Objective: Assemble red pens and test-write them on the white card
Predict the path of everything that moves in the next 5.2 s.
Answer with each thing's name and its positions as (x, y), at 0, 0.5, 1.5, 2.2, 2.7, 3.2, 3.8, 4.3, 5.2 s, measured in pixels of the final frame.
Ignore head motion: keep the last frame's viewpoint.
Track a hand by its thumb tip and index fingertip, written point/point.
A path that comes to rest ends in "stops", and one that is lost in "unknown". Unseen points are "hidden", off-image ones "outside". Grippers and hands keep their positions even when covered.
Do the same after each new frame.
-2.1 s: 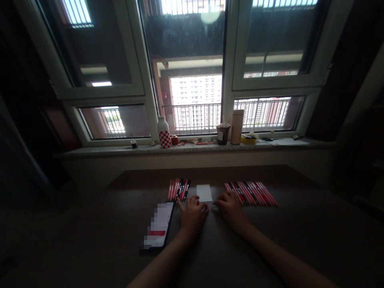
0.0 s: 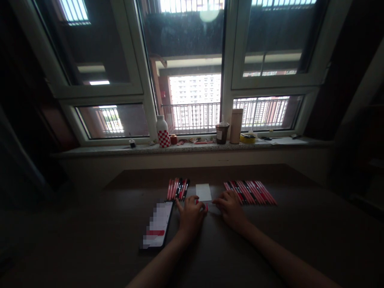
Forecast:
clear pen barrel: (206, 202) (198, 201) (203, 202) (197, 201) (197, 202) (198, 203) (203, 204) (203, 204) (194, 200)
red pen grip sleeve: (197, 201) (197, 201) (197, 202) hidden hidden hidden (206, 204) (206, 204) (196, 200)
left hand: (205, 210)/(205, 209) (197, 208)/(201, 205) (202, 209)/(205, 206) (200, 207)/(201, 202) (198, 207)/(200, 203) (197, 204)/(202, 199) (199, 204)/(205, 203) (201, 207)/(205, 205) (191, 204)/(195, 199)
right hand: (218, 204)/(213, 203) (211, 213)/(208, 211) (218, 205)/(213, 206) (216, 205)/(212, 204) (217, 204)/(212, 201) (219, 202)/(213, 197) (216, 204)/(212, 203) (215, 204)/(213, 204) (219, 202)/(215, 202)

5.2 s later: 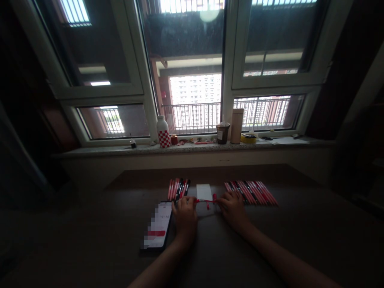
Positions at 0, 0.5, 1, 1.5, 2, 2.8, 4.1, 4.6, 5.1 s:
left hand: (192, 204)/(196, 199) (196, 204)/(197, 201) (196, 206)/(196, 202) (196, 207)/(195, 202) (199, 205)/(200, 201) (196, 207)/(196, 206) (204, 209)/(206, 210) (199, 205)/(201, 205) (200, 208)/(202, 206)

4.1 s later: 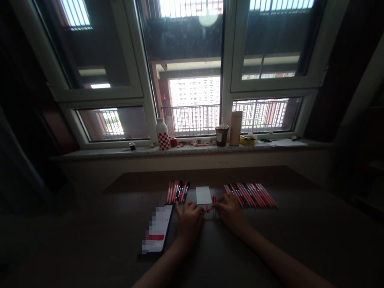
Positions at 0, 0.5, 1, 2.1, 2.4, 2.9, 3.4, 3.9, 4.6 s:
thin red ink refill: (209, 209) (200, 205) stops
clear pen barrel: hidden hidden hidden hidden hidden hidden (201, 208) (211, 209) (212, 212)
left hand: (204, 212)/(206, 213) (198, 208)/(201, 208) (199, 211)/(201, 209) (198, 211)/(196, 205) (198, 210)/(197, 204) (194, 211)/(194, 205) (198, 209)/(202, 205) (204, 211)/(205, 207) (200, 212)/(205, 214)
right hand: (216, 207)/(213, 207) (220, 205)/(215, 199) (218, 206)/(213, 203) (211, 212)/(208, 207) (210, 212)/(208, 206) (211, 213)/(209, 208) (214, 207)/(209, 200) (213, 210)/(211, 209) (213, 212)/(213, 212)

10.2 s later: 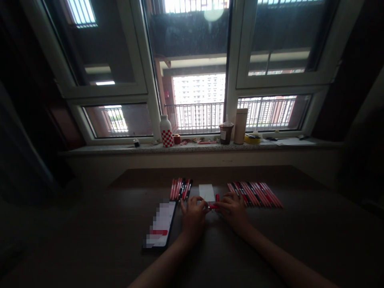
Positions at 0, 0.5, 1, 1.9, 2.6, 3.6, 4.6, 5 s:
left hand: (206, 209)/(208, 207) (205, 207)/(208, 207) (205, 208)/(207, 206) (200, 204)/(203, 202) (194, 207)/(196, 203) (196, 207)/(195, 204) (204, 207)/(204, 203) (208, 210)/(209, 209)

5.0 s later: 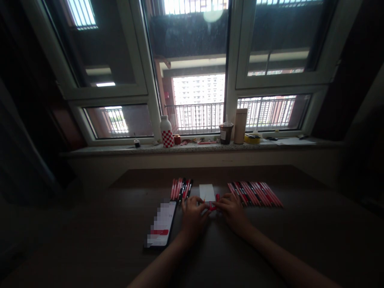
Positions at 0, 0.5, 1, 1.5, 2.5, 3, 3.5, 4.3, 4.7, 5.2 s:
red pen grip sleeve: (212, 208) (207, 206) (198, 204) (198, 205) hidden hidden hidden hidden hidden (198, 207)
left hand: (208, 210)/(209, 209) (203, 207)/(204, 204) (197, 207)/(194, 205) (197, 209)/(193, 204) (207, 212)/(207, 209) (207, 211)/(206, 206) (208, 211)/(205, 205) (208, 211)/(206, 205) (208, 210)/(206, 205) (207, 212)/(194, 199)
right hand: (217, 208)/(211, 203) (221, 205)/(214, 204) (222, 203)/(216, 202) (221, 204)/(216, 202) (217, 208)/(212, 205) (220, 204)/(215, 202) (220, 204)/(215, 203) (220, 204)/(215, 204) (220, 205)/(215, 204) (225, 206)/(219, 199)

